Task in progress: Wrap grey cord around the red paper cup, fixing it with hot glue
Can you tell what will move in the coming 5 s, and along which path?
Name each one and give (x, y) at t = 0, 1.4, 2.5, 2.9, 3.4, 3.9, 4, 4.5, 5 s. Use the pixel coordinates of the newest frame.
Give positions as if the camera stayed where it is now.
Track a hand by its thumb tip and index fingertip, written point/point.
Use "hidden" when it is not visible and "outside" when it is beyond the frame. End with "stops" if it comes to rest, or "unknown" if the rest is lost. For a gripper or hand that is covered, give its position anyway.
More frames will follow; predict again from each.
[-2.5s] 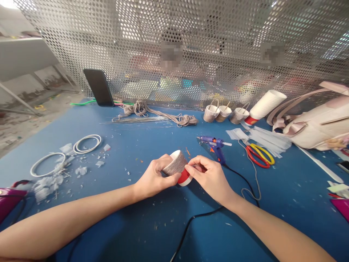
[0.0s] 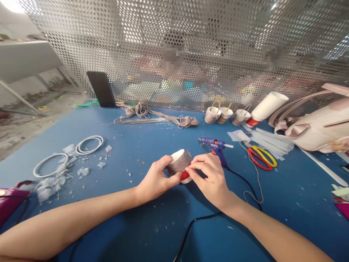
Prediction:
red paper cup partly wrapped in grey cord: (181, 164) (180, 166) (168, 145) (171, 155) (172, 154) (181, 160) (181, 160) (182, 163) (184, 164)
length of grey cord: (259, 183) (264, 188) (253, 227) (287, 241) (298, 234) (264, 223) (255, 218) (298, 218) (298, 218)
left hand: (180, 172)/(176, 171) (179, 173)/(174, 174) (166, 149)/(162, 153) (170, 156)/(165, 162) (173, 157)/(169, 159) (180, 162)/(175, 167) (181, 162)/(176, 168) (182, 165)/(177, 170) (183, 169)/(176, 174)
right hand: (189, 167)/(189, 171) (189, 166)/(191, 171) (221, 184)/(217, 183) (227, 195)/(223, 193) (231, 193)/(227, 194) (226, 189)/(223, 193) (225, 188)/(222, 191) (232, 166)/(229, 165) (205, 145)/(205, 140)

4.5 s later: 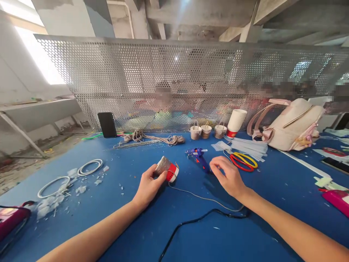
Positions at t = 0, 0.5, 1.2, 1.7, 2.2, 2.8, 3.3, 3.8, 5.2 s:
red paper cup partly wrapped in grey cord: (167, 170) (168, 170) (169, 173) (172, 175) (172, 175) (173, 175) (173, 175) (173, 175) (173, 178)
blue hot glue gun: (197, 156) (196, 155) (207, 184) (204, 190) (204, 191) (203, 196) (201, 201) (204, 197) (207, 190)
left hand: (167, 171)/(164, 176) (167, 173)/(162, 179) (168, 177)/(166, 179) (172, 183)/(171, 181) (171, 183)/(169, 185) (172, 184)/(169, 191) (172, 184)/(167, 191) (172, 184)/(169, 190) (171, 188)/(171, 188)
right hand: (210, 167)/(209, 168) (191, 156)/(192, 153) (202, 191)/(200, 200) (197, 193)/(204, 200) (197, 196)/(203, 204) (197, 202)/(200, 204) (198, 204)/(200, 206) (198, 201)/(201, 203) (202, 194)/(206, 205)

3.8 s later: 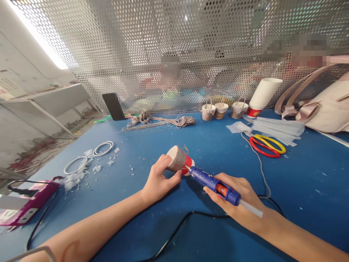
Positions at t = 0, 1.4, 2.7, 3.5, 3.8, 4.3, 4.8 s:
blue hot glue gun: (215, 185) (220, 180) (215, 185) (213, 192) (220, 182) (219, 145) (223, 148)
left hand: (179, 169)/(175, 175) (178, 173)/(178, 173) (178, 172)/(179, 171) (179, 172)/(177, 173) (178, 173)/(178, 172) (179, 170)/(179, 167) (182, 172)/(182, 169)
right hand: (208, 189)/(211, 191) (212, 183)/(216, 193) (207, 190)/(216, 201) (208, 193)/(214, 200) (212, 185)/(220, 193) (212, 148)/(213, 151) (238, 157)/(241, 157)

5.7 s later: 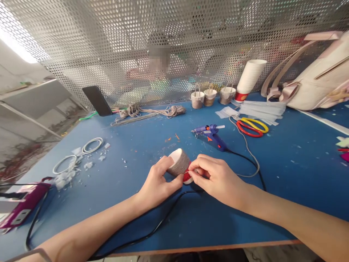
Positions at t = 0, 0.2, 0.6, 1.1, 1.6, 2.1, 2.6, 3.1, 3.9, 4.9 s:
red paper cup partly wrapped in grey cord: (180, 164) (181, 166) (181, 168) (182, 168) (182, 170) (182, 170) (183, 171) (183, 170) (184, 172) (184, 166)
left hand: (183, 173)/(178, 177) (183, 175)/(179, 178) (183, 176)/(177, 180) (182, 176)/(177, 179) (182, 175)/(179, 178) (181, 174)/(178, 178) (182, 175)/(178, 180) (181, 175)/(178, 181) (174, 169)/(172, 182) (180, 175)/(181, 175)
right hand: (192, 173)/(194, 177) (192, 171)/(194, 179) (192, 171)/(195, 179) (193, 171)/(195, 177) (193, 169)/(196, 176) (192, 169)/(195, 175) (193, 169)/(196, 176) (193, 169)/(196, 175) (189, 168)/(194, 169) (193, 167)/(195, 173)

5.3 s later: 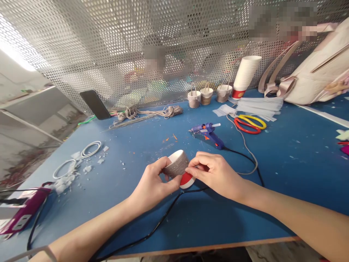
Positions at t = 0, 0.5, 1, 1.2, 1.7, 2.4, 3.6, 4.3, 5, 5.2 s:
red paper cup partly wrapped in grey cord: (180, 168) (181, 171) (176, 161) (173, 155) (171, 155) (169, 154) stops
blue hot glue gun: (207, 131) (207, 131) (207, 131) (207, 131) (207, 131) (205, 131) (200, 170) (201, 170) (202, 161) (202, 167)
length of grey cord: (254, 171) (254, 171) (254, 172) (250, 173) (226, 201) stops
left hand: (179, 175)/(175, 176) (179, 177)/(177, 179) (176, 170)/(174, 171) (172, 164)/(170, 165) (171, 160)/(173, 158) (171, 159)/(172, 156) (171, 160)/(171, 160) (171, 161)/(170, 161) stops
right hand: (187, 168)/(191, 175) (188, 169)/(193, 176) (189, 169)/(188, 176) (186, 198)/(182, 197) (223, 160)/(216, 158) (200, 137)/(201, 137) (199, 174)/(201, 175) (202, 173)/(201, 174) (198, 167)/(204, 171) (198, 169)/(204, 173)

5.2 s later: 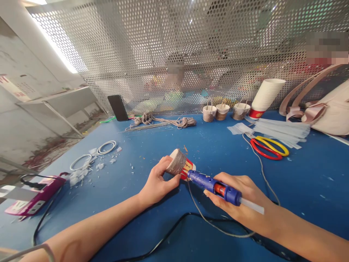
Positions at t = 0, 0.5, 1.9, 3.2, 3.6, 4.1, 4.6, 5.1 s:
red paper cup partly wrapped in grey cord: (181, 164) (181, 165) (180, 167) (177, 160) (177, 158) (166, 147) (159, 145) (168, 155)
blue hot glue gun: (214, 187) (219, 176) (219, 175) (217, 140) (214, 142) (213, 148) stops
length of grey cord: (245, 236) (245, 236) (245, 236) (245, 236) (245, 236) (229, 241) (219, 212) (229, 219)
left hand: (180, 175)/(180, 176) (180, 175)/(180, 176) (180, 176)/(180, 172) (178, 166)/(179, 159) (177, 165)/(178, 161) (171, 156)/(170, 156) (166, 152)/(160, 157) (169, 160)/(165, 162)
right hand: (210, 189)/(216, 194) (210, 183)/(221, 190) (210, 182)/(223, 190) (209, 144)/(213, 150) (222, 141)/(228, 145) (176, 154)/(180, 150) (169, 157)/(174, 156) (174, 157)/(175, 156)

